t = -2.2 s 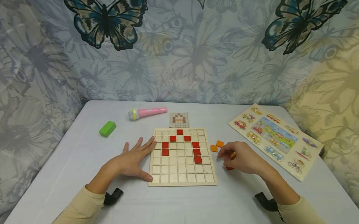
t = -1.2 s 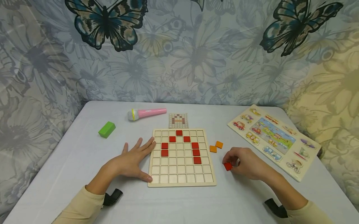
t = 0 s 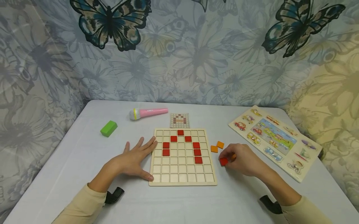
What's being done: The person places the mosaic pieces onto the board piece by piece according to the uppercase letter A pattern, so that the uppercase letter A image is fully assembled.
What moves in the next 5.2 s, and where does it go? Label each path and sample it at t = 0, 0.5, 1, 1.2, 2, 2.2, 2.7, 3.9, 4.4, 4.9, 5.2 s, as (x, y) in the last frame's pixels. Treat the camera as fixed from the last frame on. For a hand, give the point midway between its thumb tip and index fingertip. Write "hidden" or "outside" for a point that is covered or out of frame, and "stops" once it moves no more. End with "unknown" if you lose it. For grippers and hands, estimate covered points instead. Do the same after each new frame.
red square mosaic tile: (224, 161) (214, 158) (201, 156) (193, 157) (175, 159) (170, 159) (166, 160) stops
right hand: (227, 163) (217, 161) (205, 159) (198, 159) (179, 162) (175, 162) (170, 162) (171, 162) (180, 157) (198, 150) (209, 144)

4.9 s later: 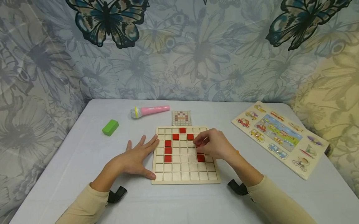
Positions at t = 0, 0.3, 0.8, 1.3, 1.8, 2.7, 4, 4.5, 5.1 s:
orange square mosaic tile: (223, 142) (223, 142) (223, 142) (223, 142) (223, 142) (223, 141) (210, 139) (200, 142) (190, 145)
right hand: (201, 148) (212, 142) (224, 138) (227, 142) (227, 144) (228, 143) (215, 140) (204, 143) (194, 148)

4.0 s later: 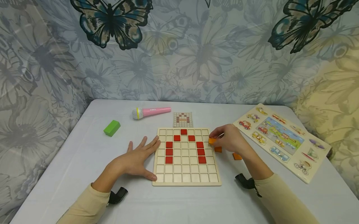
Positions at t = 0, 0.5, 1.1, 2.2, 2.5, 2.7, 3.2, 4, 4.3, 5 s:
orange square mosaic tile: (212, 141) (201, 144) (192, 147) (179, 152) stops
right hand: (216, 142) (205, 145) (196, 150) (183, 153) (183, 153) (183, 153) (183, 153) (183, 154) (183, 153) (202, 145)

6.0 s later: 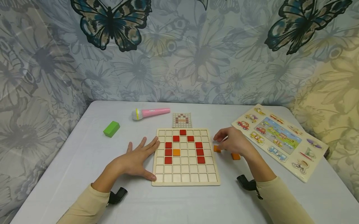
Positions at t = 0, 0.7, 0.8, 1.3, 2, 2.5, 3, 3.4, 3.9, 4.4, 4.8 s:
orange square mosaic tile: (217, 149) (217, 148) (217, 148) (217, 148) (217, 147) (218, 145) (214, 145) (208, 146) (200, 149) (192, 150) (189, 151)
right hand: (221, 145) (222, 151) (223, 151) (222, 150) (222, 149) (222, 146) (218, 146) (212, 147) (204, 151) (197, 152) (193, 153)

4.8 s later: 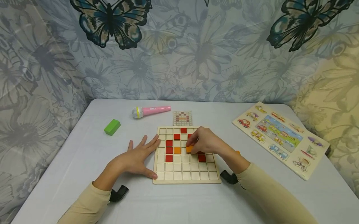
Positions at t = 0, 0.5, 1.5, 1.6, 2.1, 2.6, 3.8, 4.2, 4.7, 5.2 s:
right hand: (194, 151) (192, 152) (190, 152) (190, 153) (190, 152) (198, 148) (234, 152) (239, 154) stops

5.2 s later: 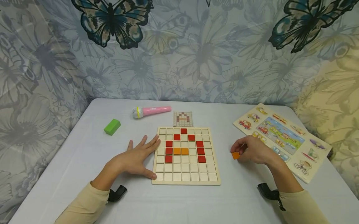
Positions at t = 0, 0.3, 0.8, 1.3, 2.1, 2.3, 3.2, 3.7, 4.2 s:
orange square mosaic tile: (236, 155) (235, 154) (232, 154) (228, 153) (214, 149) (209, 148) (195, 150) (193, 151) hidden
right hand: (241, 158) (240, 157) (236, 156) (232, 155) (218, 150) (213, 150) (200, 152) (198, 153) unknown

